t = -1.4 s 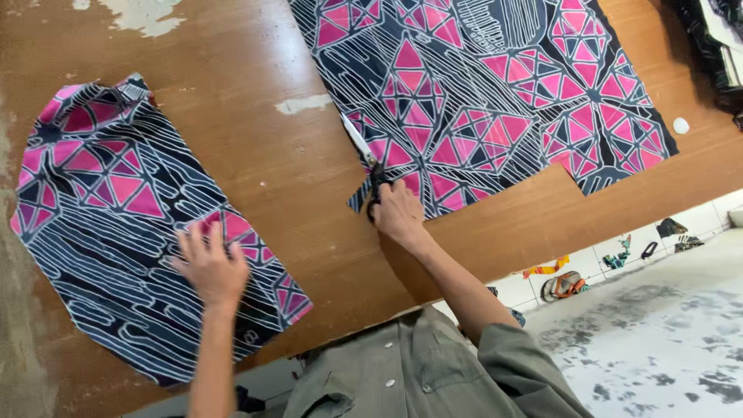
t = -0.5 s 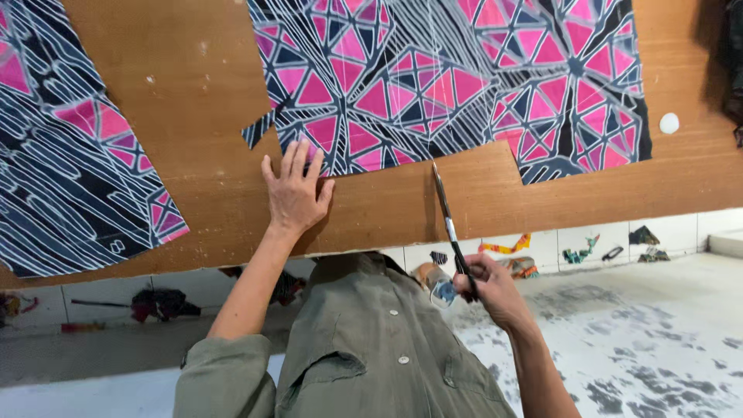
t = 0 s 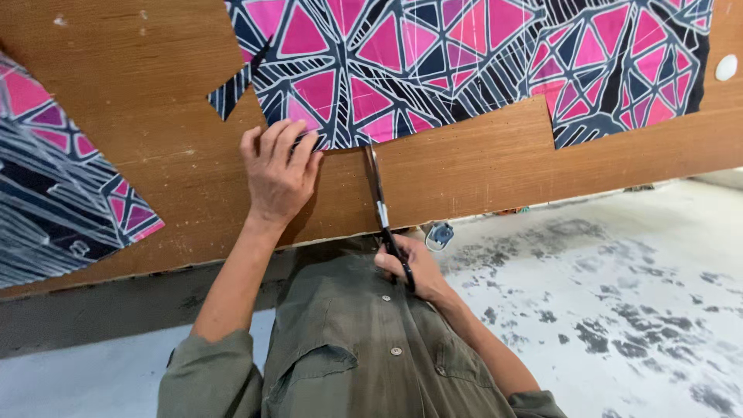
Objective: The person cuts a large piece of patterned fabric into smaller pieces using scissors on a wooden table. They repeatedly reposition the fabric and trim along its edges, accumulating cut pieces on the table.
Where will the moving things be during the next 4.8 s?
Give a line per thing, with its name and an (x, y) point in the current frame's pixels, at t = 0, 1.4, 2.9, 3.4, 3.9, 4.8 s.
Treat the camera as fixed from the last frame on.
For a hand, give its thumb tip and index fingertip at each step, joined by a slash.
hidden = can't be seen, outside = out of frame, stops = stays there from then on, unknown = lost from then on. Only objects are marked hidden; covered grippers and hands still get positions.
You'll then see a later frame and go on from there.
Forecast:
black-handled scissors: (384, 218) (377, 219) (377, 180) (376, 165) (372, 122) (369, 72)
left hand: (319, 150)/(314, 140) (325, 161)/(322, 157) (309, 137)/(282, 100) (321, 144)/(299, 102) (319, 144)/(297, 103) (324, 103)/(286, 49)
right hand: (377, 258)/(383, 262) (363, 256)/(370, 263) (364, 214)/(370, 227) (365, 200)/(369, 213) (358, 160)/(364, 173) (357, 109)/(362, 129)

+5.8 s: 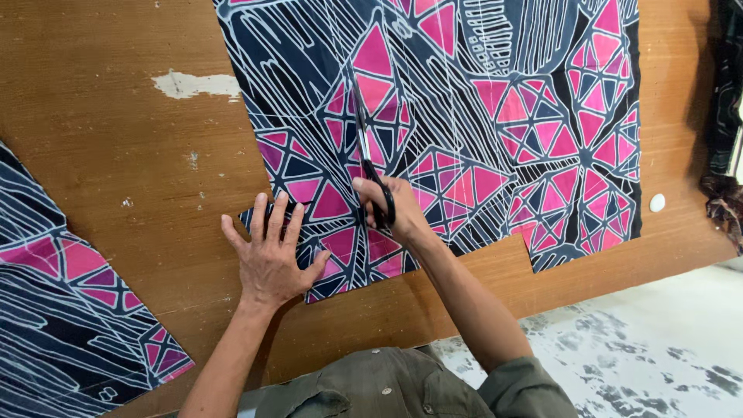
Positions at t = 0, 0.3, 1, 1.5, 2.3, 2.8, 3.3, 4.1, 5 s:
black-handled scissors: (366, 151) (362, 126) (350, 49) outside (401, 78) (387, 84) (389, 86) (373, 105) (343, 133)
large pink and navy fabric sheet: (441, 137) (441, 137) (441, 137) (441, 137) (485, 66) (473, 27) stops
left hand: (330, 254)/(299, 209) (329, 252)/(300, 207) (330, 249)/(301, 204) (329, 245)/(302, 201) (280, 248)/(250, 211) (323, 190)/(280, 160) (326, 188)/(285, 161) (329, 185)/(282, 156) (330, 183)/(280, 154)
right hand: (356, 184)/(366, 201) (354, 156)/(364, 176) (342, 77)/(355, 106) (330, 10)/(345, 44) (431, 100)/(451, 111) (429, 93)/(436, 88) (426, 94)/(440, 78) (407, 121)/(420, 111) (362, 158)/(393, 152)

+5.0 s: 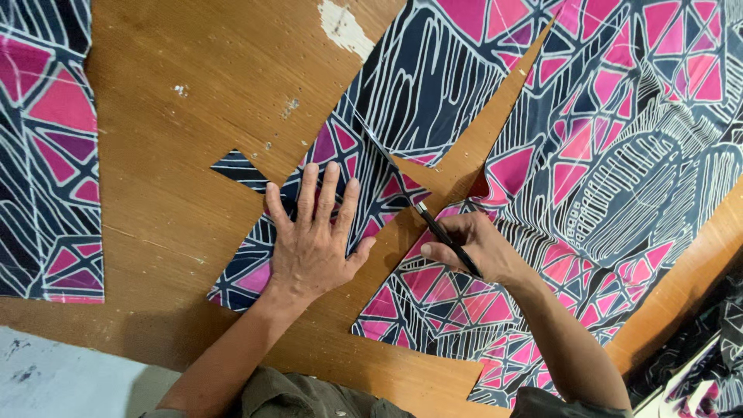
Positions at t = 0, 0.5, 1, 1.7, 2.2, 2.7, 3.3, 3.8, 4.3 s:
black-handled scissors: (420, 209) (383, 173) (528, 199) (531, 129) (529, 113) (524, 94) (509, 45) hidden hidden
pocket-shaped patterned fabric piece: hidden hidden hidden hidden hidden hidden (444, 76) (386, 130) (308, 155)
tapered patterned fabric offcut: hidden (304, 226) (301, 286) (326, 275) (326, 275) (326, 275) (326, 275) (326, 275) (300, 325)
left hand: (371, 238)/(352, 182) (370, 241)/(350, 185) (316, 277)/(314, 231) (394, 168)/(393, 115) (398, 170)/(395, 116) (400, 168)/(395, 116) (400, 166)/(397, 113) (364, 195)/(374, 144) unknown
right hand: (423, 249)/(449, 261) (392, 227)/(410, 233) (513, 246)/(517, 259) (537, 178)/(543, 188) (535, 165)/(544, 175) (533, 149)/(543, 162) (518, 103)/(529, 110) (431, 135)/(446, 88) (296, 335)/(305, 318)

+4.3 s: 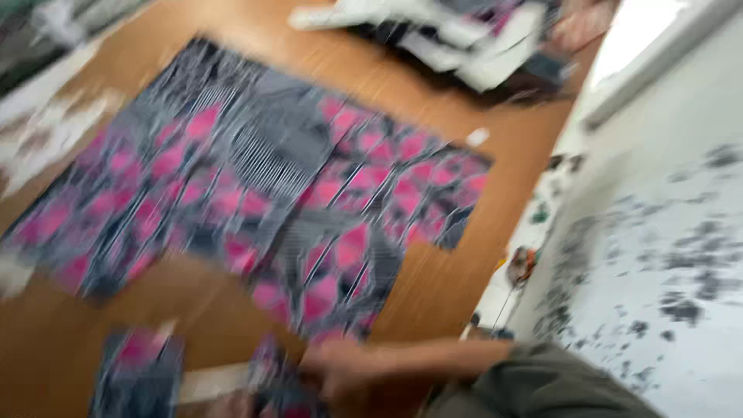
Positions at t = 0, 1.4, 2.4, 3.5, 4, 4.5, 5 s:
black-handled scissors: hidden (365, 310) (335, 335) (326, 298) (350, 292) (362, 294) (388, 314)
pocket-shaped patterned fabric piece: (139, 372) (219, 382) (230, 392) (204, 405) (245, 381) (247, 401) (221, 415)
right hand: (322, 383)/(313, 374) (389, 335)/(396, 330) (355, 364)/(370, 359) (348, 325)/(365, 320) (376, 319)/(384, 314) (388, 322)/(393, 315) (420, 326)/(428, 309)

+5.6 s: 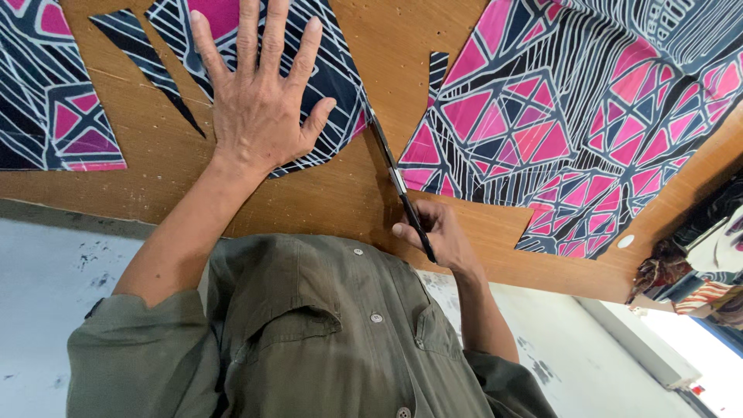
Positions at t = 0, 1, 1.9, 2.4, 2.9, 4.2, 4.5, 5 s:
black-handled scissors: (398, 182) (390, 148) (380, 111) (369, 65) (410, 123) (340, 236) (336, 235) (344, 243)
pocket-shaped patterned fabric piece: (267, 75) (268, 62) (268, 56) (270, 55) (291, 84) (317, 129) stops
left hand: (332, 100)/(316, 27) (335, 102)/(321, 25) (343, 102)/(320, 19) (339, 96)/(317, 16) (327, 166)/(304, 113) (295, 187)/(288, 180) (296, 189)/(288, 183) (289, 183)/(288, 185)
right hand: (397, 230)/(416, 233) (385, 200)/(407, 207) (372, 164)/(387, 176) (369, 127)/(384, 137) (392, 179)/(400, 183) (339, 280)/(345, 278) (333, 277)/(339, 277) (344, 290)/(354, 285)

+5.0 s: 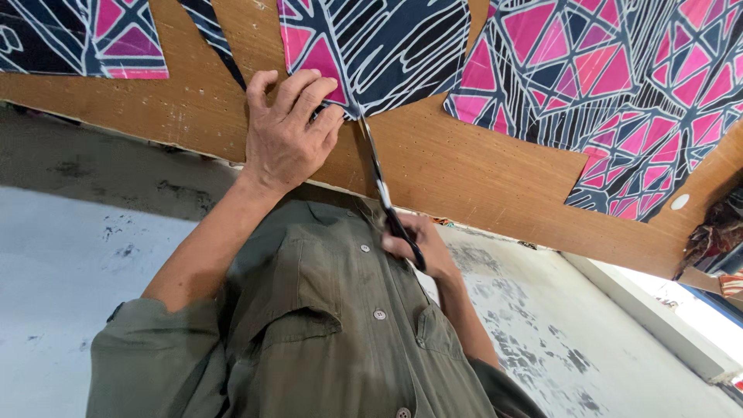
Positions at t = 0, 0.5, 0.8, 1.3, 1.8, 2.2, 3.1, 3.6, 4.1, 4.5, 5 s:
black-handled scissors: (384, 195) (508, 135) (505, 127) (504, 104) (504, 104) (504, 104) hidden hidden hidden hidden hidden
pocket-shaped patterned fabric piece: (366, 51) (376, 40) (381, 61) (254, 105) outside hidden outside outside outside outside hidden
left hand: (333, 115)/(333, 114) outside (374, 28)/outside (232, 77)/outside unknown
right hand: (384, 245)/(393, 243) (465, 175)/(493, 182) (457, 167)/(493, 152) (282, 92)/(286, 52) outside unknown

